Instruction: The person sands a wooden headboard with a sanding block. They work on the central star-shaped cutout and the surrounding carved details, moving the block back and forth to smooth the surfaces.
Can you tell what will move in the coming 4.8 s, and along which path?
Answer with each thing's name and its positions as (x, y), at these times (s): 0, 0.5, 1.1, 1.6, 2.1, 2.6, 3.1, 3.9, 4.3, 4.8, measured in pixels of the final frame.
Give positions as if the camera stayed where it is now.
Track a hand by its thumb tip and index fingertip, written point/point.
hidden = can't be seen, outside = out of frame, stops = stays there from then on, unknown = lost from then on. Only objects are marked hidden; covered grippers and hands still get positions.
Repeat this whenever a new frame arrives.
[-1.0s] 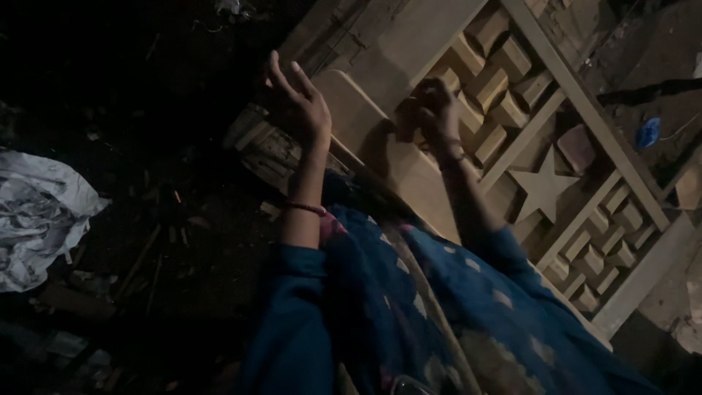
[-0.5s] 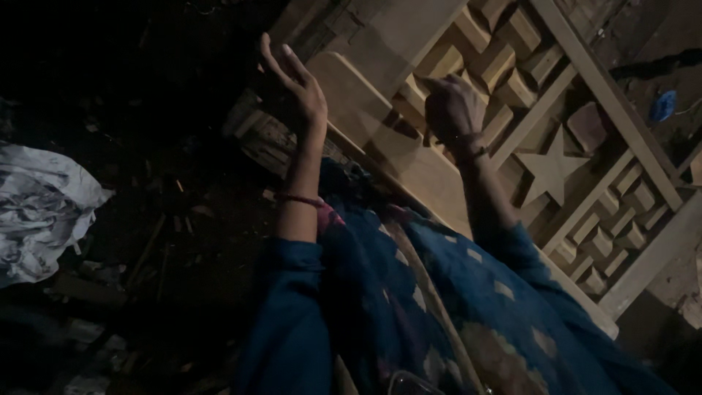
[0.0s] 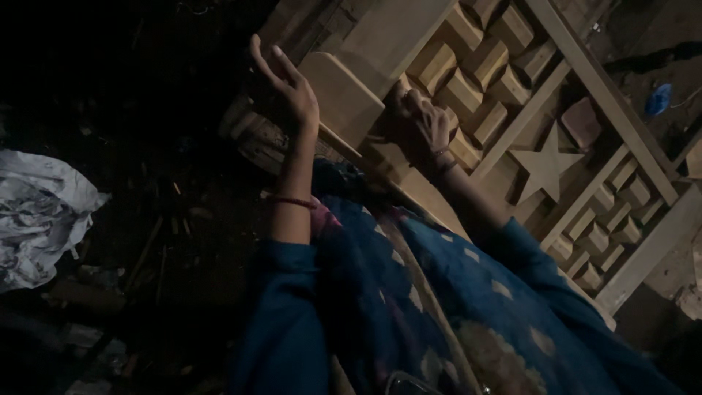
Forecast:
folded reddish-brown sandpaper: (404, 105) (390, 113) (390, 109) (421, 98) (411, 101) (404, 104) (399, 111) (419, 92) (419, 93) (401, 98)
left hand: (283, 56)/(256, 42) (274, 62)/(253, 47) (265, 63)/(244, 48) (275, 59)/(259, 45) (276, 57)/(257, 41) (274, 58)/(253, 42) (274, 60)/(252, 43) (271, 57)/(251, 41) (268, 61)/(247, 45) (266, 62)/(245, 46)
right hand: (386, 122)/(402, 85) (391, 119)/(396, 103) (367, 130)/(399, 99) (422, 89)/(406, 80) (418, 96)/(404, 84) (403, 118)/(409, 91) (385, 124)/(390, 103) (422, 79)/(410, 73) (420, 88)/(404, 83) (407, 93)/(405, 83)

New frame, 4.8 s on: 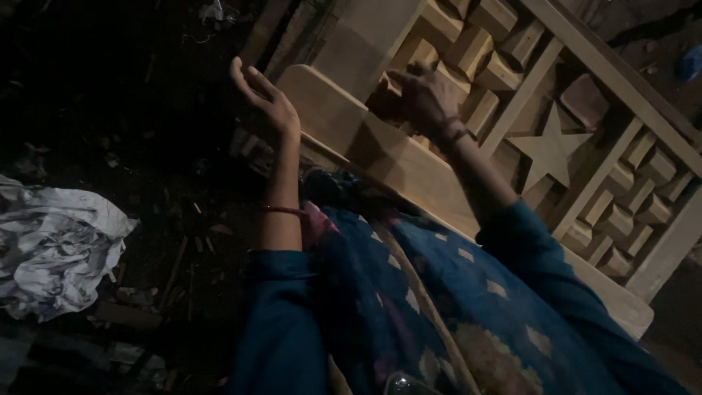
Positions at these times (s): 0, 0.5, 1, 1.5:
folded reddish-brown sandpaper: (393, 94) (407, 90) (420, 105) (420, 105)
dark smartphone: hidden hidden outside (353, 316)
left hand: (254, 72)/(233, 59) (254, 75)/(235, 61) (246, 77)/(227, 63) (237, 66)/(223, 52)
right hand: (397, 89)/(395, 78) (401, 108)/(397, 79) outside (388, 221)/(352, 262)

